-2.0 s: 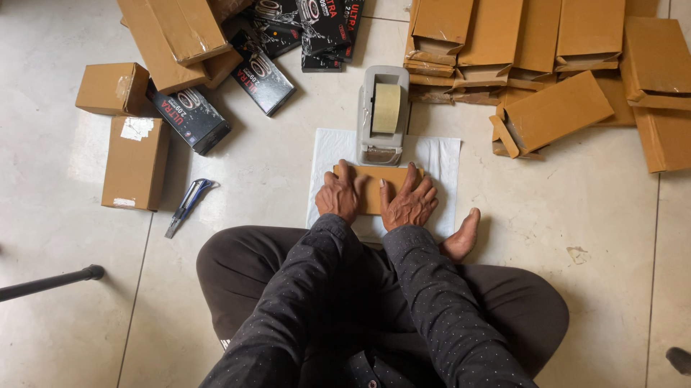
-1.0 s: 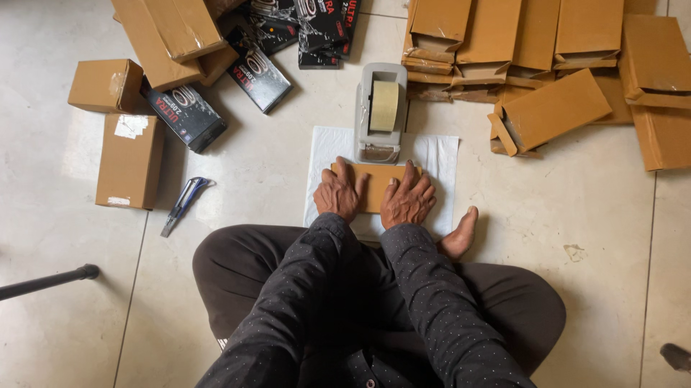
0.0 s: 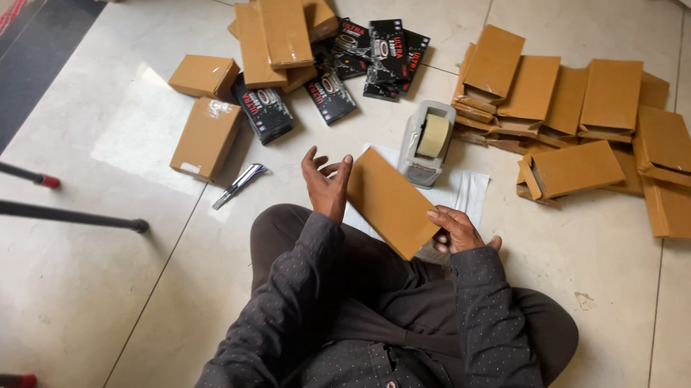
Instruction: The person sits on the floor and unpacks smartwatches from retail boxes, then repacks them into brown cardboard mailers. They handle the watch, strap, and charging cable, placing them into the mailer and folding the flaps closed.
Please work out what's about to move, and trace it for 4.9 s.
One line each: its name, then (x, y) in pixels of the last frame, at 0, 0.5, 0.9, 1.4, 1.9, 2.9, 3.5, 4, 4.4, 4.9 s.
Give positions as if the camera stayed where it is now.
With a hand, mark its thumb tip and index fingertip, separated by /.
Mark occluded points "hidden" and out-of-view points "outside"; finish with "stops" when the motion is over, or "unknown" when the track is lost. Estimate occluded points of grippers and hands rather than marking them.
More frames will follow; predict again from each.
sealed brown cardboard mailer: (391, 203) (329, 129) (294, 38) (294, 30) stops
black smartwatch box lid: (329, 95) (329, 95) (329, 95) (329, 95) (329, 95) (340, 118) (389, 173) (390, 168) (387, 168) (381, 165)
left hand: (352, 160)/(320, 151) (321, 150)/(320, 150) (286, 64)/(287, 71) (296, 68)/(293, 65) (361, 134)/(350, 139) (366, 142)/(328, 137) (408, 212)/(375, 192) (393, 174)/(378, 176) (393, 176)/(379, 178) (387, 175)/(373, 174)
right hand: (432, 212)/(423, 216) (400, 212)/(394, 208) (390, 211)/(391, 212) (384, 212)/(389, 212) (385, 212)/(390, 212) (389, 192)/(388, 202) (404, 194)/(397, 202) (396, 194)/(390, 194) stops

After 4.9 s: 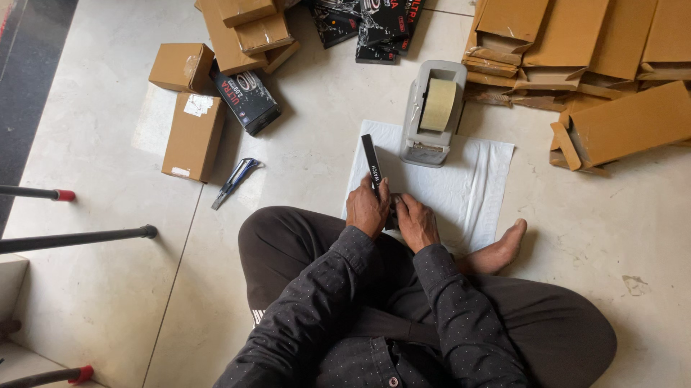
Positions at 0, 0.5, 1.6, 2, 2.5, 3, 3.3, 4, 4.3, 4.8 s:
black smartwatch box lid: (374, 170) (379, 171) (384, 174) (386, 173) (377, 172) (363, 158) (359, 146) (347, 137) (325, 140) (336, 151)
white smartwatch box tray: hidden hidden hidden hidden (395, 186) (409, 180) (403, 179) (419, 166) (443, 165) (429, 171)
left hand: (385, 181)/(372, 176) (382, 185)/(364, 172) (388, 189)/(373, 178) (390, 192)/(375, 182) (382, 186)/(369, 186) (360, 176)/(353, 178) (368, 169)/(349, 150) (347, 179)/(332, 141) (323, 163)/(315, 149) (337, 144)/(314, 138)
right hand: (399, 199)/(396, 196) (391, 202)/(390, 193) (396, 207)/(391, 200) (397, 206)/(394, 204) (416, 195)/(418, 199) (425, 201)/(432, 188) (423, 201)/(424, 181) (421, 213)/(447, 162) (443, 191)/(440, 177) (442, 196)/(437, 178)

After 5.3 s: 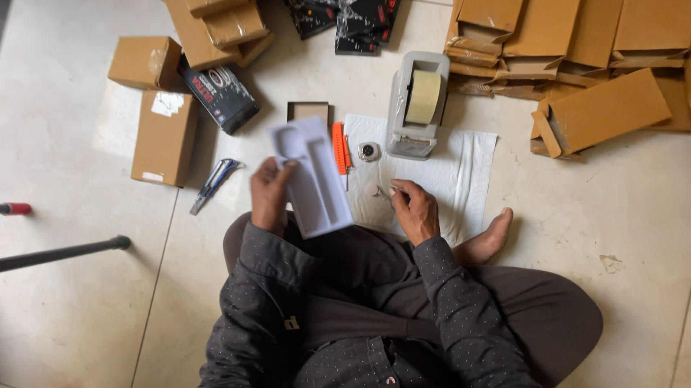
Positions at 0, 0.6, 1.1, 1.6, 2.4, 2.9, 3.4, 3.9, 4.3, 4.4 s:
white smartwatch box tray: (313, 177) (302, 158) (368, 199) (428, 226) (434, 222) stops
smartwatch body: (368, 151) (396, 167) (427, 186) (445, 176) (474, 201) (487, 205) (463, 192) (468, 197) (511, 200) (507, 198)
left hand: (292, 166)/(293, 167) (280, 149)/(285, 152) (350, 186)/(354, 179) (418, 205)/(422, 206) (425, 208)/(423, 207) (425, 211)/(427, 211) (427, 210)/(434, 203) (427, 213)/(428, 212) stops
right hand: (392, 190)/(393, 182) (364, 176)/(359, 161) (450, 181)/(427, 171) (492, 165)/(450, 160) (525, 168)/(467, 193) (563, 173)/(454, 149) (487, 163)/(435, 169) (482, 169)/(457, 184) (513, 166)/(493, 194) (517, 166)/(491, 193)

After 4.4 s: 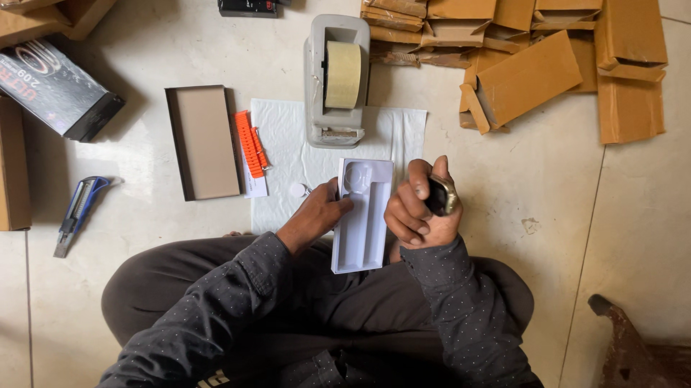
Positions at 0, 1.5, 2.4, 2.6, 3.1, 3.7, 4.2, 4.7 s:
white smartwatch box tray: (362, 216) (364, 216) (362, 215) (363, 215) (364, 218) (366, 208) (366, 209) (379, 224)
smartwatch body: (441, 196) (391, 183) (375, 179) (379, 174) (376, 171) (383, 169) (394, 166) (394, 173)
left hand: (352, 200)/(353, 197) (354, 200)/(356, 198) (353, 200)/(355, 195) (352, 199)/(354, 195) (354, 201)/(361, 186) (353, 195)/(354, 184) (354, 194)/(358, 187) (371, 213)/(376, 191)
right hand: (449, 158)/(426, 194) (402, 173)/(374, 175) (369, 180)/(366, 159) (373, 179)/(370, 154) (380, 182)/(373, 154) (384, 174)/(388, 144) (420, 159)/(401, 147) (406, 169)/(395, 152)

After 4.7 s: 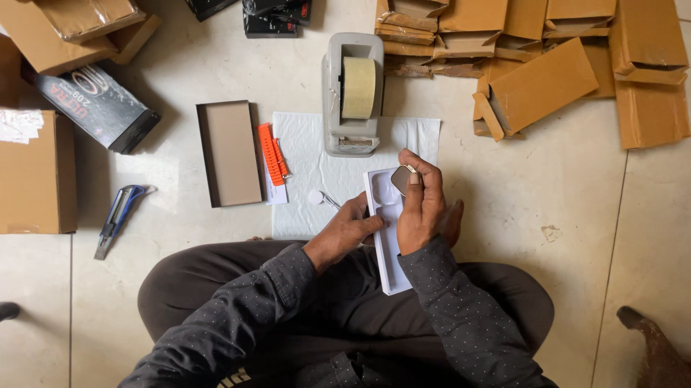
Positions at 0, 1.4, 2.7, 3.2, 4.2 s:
white smartwatch box tray: (391, 231) (384, 211) (209, 116) (237, 122) (337, 172)
smartwatch body: (404, 180) (369, 168) (154, 85) (186, 81) (305, 135)
white charging cable: (322, 198) (322, 198) (335, 194) (356, 190) (334, 182)
left hand: (382, 219)/(387, 198) (366, 202)/(377, 181) (177, 119)/(177, 105) (205, 123)/(204, 104) (311, 162)/(319, 152)
right hand: (416, 176)/(405, 160) (381, 183)/(390, 180) (341, 213)/(338, 202) (357, 200)/(362, 187) (340, 189)/(343, 173)

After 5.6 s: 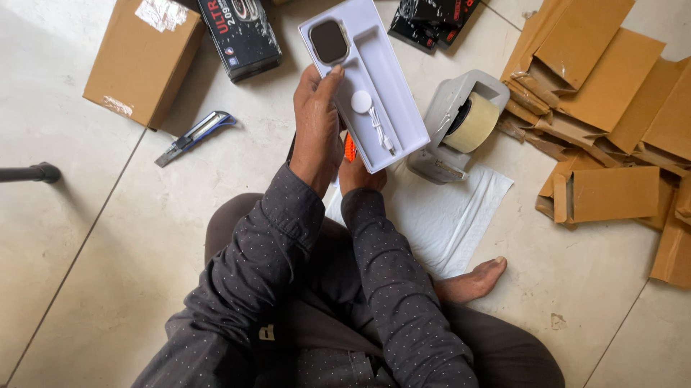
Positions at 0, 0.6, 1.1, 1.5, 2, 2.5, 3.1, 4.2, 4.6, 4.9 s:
white smartwatch box tray: (364, 84) (403, 138) (395, 123) (401, 118) (439, 178) (421, 148) (413, 137) (424, 152) (377, 92) (385, 98)
smartwatch body: (328, 42) (383, 94) (376, 81) (376, 78) (434, 133) (407, 108) (393, 94) (408, 109) (344, 61) (354, 65)
white charging cable: (371, 116) (401, 163) (396, 151) (401, 139) (425, 200) (415, 174) (409, 160) (419, 178) (384, 118) (392, 130)
long orange watch strap: (350, 148) (427, 208) (418, 196) (469, 204) (449, 189) (437, 161) (431, 150) (441, 166) (402, 96) (408, 107)
short orange buckle strap: (375, 155) (375, 155) (375, 155) (375, 155) (375, 155) (375, 155) (437, 204) (441, 185) (404, 114) (412, 128)
small white paper leaflet: (442, 227) (442, 227) (442, 227) (442, 227) (442, 227) (442, 227) (442, 227) (442, 227) (442, 227) (432, 214)
left hand: (335, 75)/(338, 71) (383, 116)/(386, 112) (376, 105)/(378, 105) (378, 105)/(378, 103) (425, 155)/(430, 155) (401, 125)/(408, 121) (389, 118)/(394, 113) (400, 127)/(406, 120) (351, 89)/(352, 85) (358, 93)/(360, 88)
right hand: (334, 151)/(357, 140) (441, 225)/(456, 217) (414, 209)/(427, 205) (476, 221)/(477, 216) (453, 205)/(458, 204) (450, 202)/(455, 221) (428, 205)/(441, 197) (539, 200)/(546, 197) (456, 209)/(473, 207) (423, 219)/(443, 214)

